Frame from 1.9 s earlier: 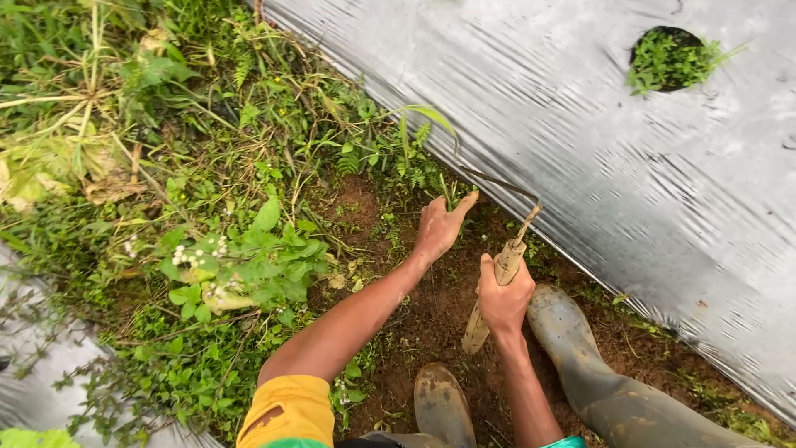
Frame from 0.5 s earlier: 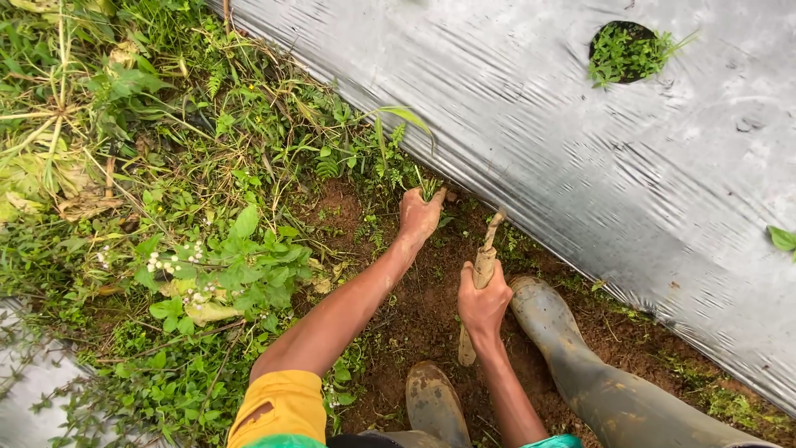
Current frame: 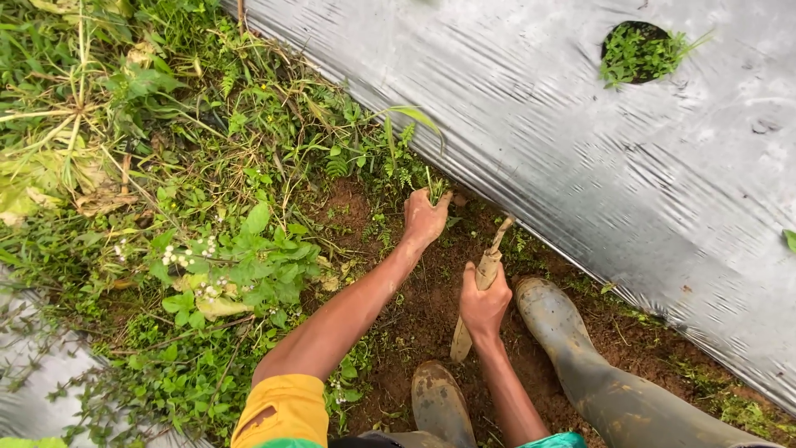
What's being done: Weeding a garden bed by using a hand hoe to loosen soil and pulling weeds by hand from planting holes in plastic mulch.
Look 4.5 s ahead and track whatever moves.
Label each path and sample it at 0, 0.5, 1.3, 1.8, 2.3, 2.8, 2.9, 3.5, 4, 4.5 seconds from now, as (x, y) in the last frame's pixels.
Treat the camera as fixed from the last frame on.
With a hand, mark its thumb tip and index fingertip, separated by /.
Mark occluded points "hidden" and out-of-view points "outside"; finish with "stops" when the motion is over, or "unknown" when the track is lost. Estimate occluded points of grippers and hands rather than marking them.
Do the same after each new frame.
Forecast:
hand hoe with wooden handle: (488, 268) (484, 264) (481, 258) (502, 260) (478, 257) (461, 270) (453, 273) (471, 254) (476, 248) (477, 246)
small tuft of grass: (435, 189) (426, 196) (428, 192) (428, 192) (426, 192) (419, 206) (416, 220) hidden hidden hidden
left hand: (447, 199)/(442, 202) (436, 206)/(435, 205) (438, 200)/(429, 202) (439, 208)/(433, 214) (437, 208)/(436, 219) (428, 219)/(427, 228) (421, 235)/(418, 248) (430, 232)/(417, 211) (439, 198)/(428, 200) (428, 194)/(425, 193)
right hand: (471, 268)/(470, 278) (469, 266)/(468, 275) (465, 261)/(467, 272) (482, 252)/(483, 261) (462, 262)/(462, 266) (448, 280)/(449, 284) (443, 281)/(446, 285) (457, 253)/(462, 265) (462, 252)/(466, 264) (461, 245)/(467, 260)

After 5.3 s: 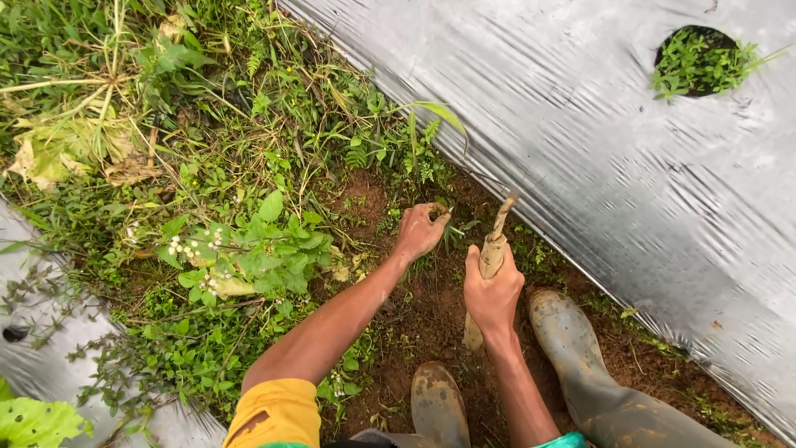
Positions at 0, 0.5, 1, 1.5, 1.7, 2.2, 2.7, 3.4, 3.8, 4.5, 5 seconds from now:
hand hoe with wooden handle: (493, 254) (485, 254) (515, 274) (520, 286) (517, 286) (499, 284) (494, 286) (488, 282) (485, 290) (537, 308) (566, 286)
left hand: (446, 217)/(446, 214) (439, 231)/(429, 224) (481, 243)/(456, 224) (466, 230)/(462, 235) (476, 218)/(469, 227) (459, 217)/(462, 221) (461, 228)/(463, 233) (437, 229)/(441, 227) (448, 224)/(457, 219) (508, 203)/(531, 184) (665, 140)/(671, 130)
right hand: (477, 245)/(476, 262) (467, 255)/(469, 268) (497, 269)/(494, 282) (501, 281)/(499, 294) (501, 276)/(497, 290) (485, 281)/(484, 286) (478, 290)/(479, 297) (469, 283)/(470, 293) (469, 300)/(472, 304) (533, 331)/(523, 324) (570, 292)/(563, 287)

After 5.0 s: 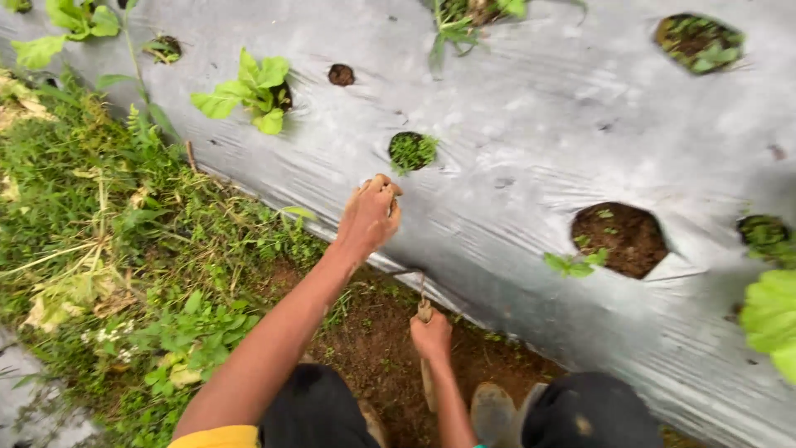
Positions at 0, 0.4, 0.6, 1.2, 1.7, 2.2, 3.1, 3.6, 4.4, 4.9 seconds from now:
hand hoe with wooden handle: (424, 316) (420, 321) (366, 314) stops
left hand: (396, 205)/(400, 198) (413, 194)/(415, 184) (408, 190)/(411, 179) (409, 164)/(398, 143) (418, 169)/(417, 147) (419, 169)/(414, 142) (411, 166)/(418, 155) (416, 163)/(394, 136) (405, 162)/(410, 156) (416, 164)/(400, 136)
right hand: (417, 319)/(420, 317) (425, 309)/(433, 308) (431, 292)/(427, 297) (423, 163)/(418, 139) (426, 158)/(422, 155) (421, 157)/(419, 148) (424, 169)/(425, 158) (426, 158)/(415, 146) (423, 166)/(417, 153) (426, 156)/(426, 160)

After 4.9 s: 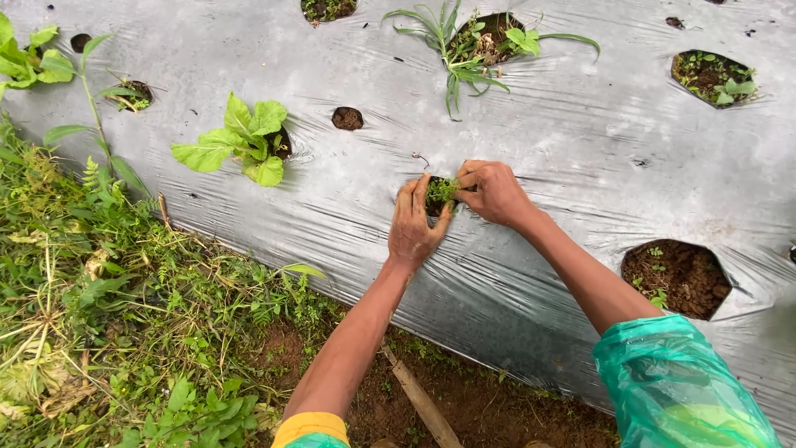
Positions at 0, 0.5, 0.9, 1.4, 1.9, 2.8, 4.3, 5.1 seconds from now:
clump of small-leaved weeds: (442, 192) (448, 180) (450, 194) (455, 185) (453, 181) (454, 186) (462, 176) (461, 177)
left hand: (447, 203)/(429, 174) (454, 207)/(437, 195) (437, 205)/(436, 198) (434, 199)/(429, 180) (430, 200)/(426, 195) (444, 192)/(439, 193) (421, 177)/(423, 176) (445, 199)/(447, 197)
right hand: (456, 194)/(457, 198) (450, 181)/(473, 191) (461, 206)/(458, 194) (463, 190)/(457, 189) (465, 188)/(461, 187) (453, 197)/(462, 193) (451, 183)/(462, 186) (449, 183)/(466, 186)

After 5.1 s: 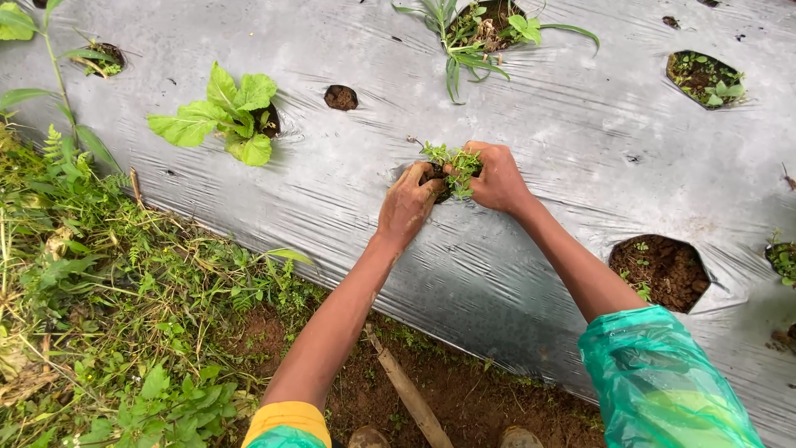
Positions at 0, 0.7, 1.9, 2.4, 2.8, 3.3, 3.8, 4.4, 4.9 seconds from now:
clump of small-leaved weeds: (454, 167) (454, 166) (374, 386) (374, 386) (374, 386) (374, 386) (374, 386) hidden hidden
broad-leaved weed seedling: (642, 291) (642, 291) (642, 291) (645, 311) (664, 290) (670, 291) (665, 289) (663, 280) (670, 280)
left hand: (439, 188)/(440, 187) (422, 176)/(426, 178) (462, 286)/(461, 272) (611, 296)/(629, 282) (628, 284)/(627, 276) (640, 285)/(637, 283) (642, 286)/(635, 280) (642, 280)/(640, 272) (633, 289)/(652, 269)
right hand: (445, 172)/(462, 176) (443, 173)/(456, 175) (492, 331)/(490, 328) (661, 302)/(654, 291) (647, 299)/(649, 293) (645, 292)/(655, 303) (645, 291)/(649, 304) (635, 284)/(652, 311) (640, 285)/(640, 304)

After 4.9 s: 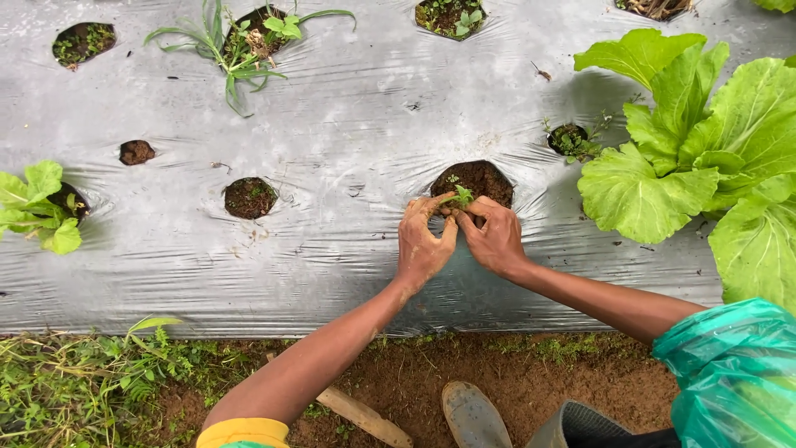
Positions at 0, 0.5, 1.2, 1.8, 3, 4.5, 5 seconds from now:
hand hoe with wooden handle: (338, 401) (338, 401) (338, 401) (338, 401) (338, 401) (327, 435) (328, 432)
broad-leaved weed seedling: (460, 198) (466, 196) (467, 197) (471, 195) (339, 243) hidden hidden
left hand: (451, 218)/(454, 195) (460, 224)/(462, 204) (461, 226)/(462, 209) (459, 221)/(460, 210) (350, 310)/(347, 290) (269, 391)/(270, 384) (315, 348)/(318, 345)
right hand: (458, 212)/(464, 228) (465, 210)/(463, 211) (464, 209)/(462, 210) (465, 209)/(464, 203) (344, 256)/(346, 256) outside/(319, 447) (317, 446)/(323, 439)

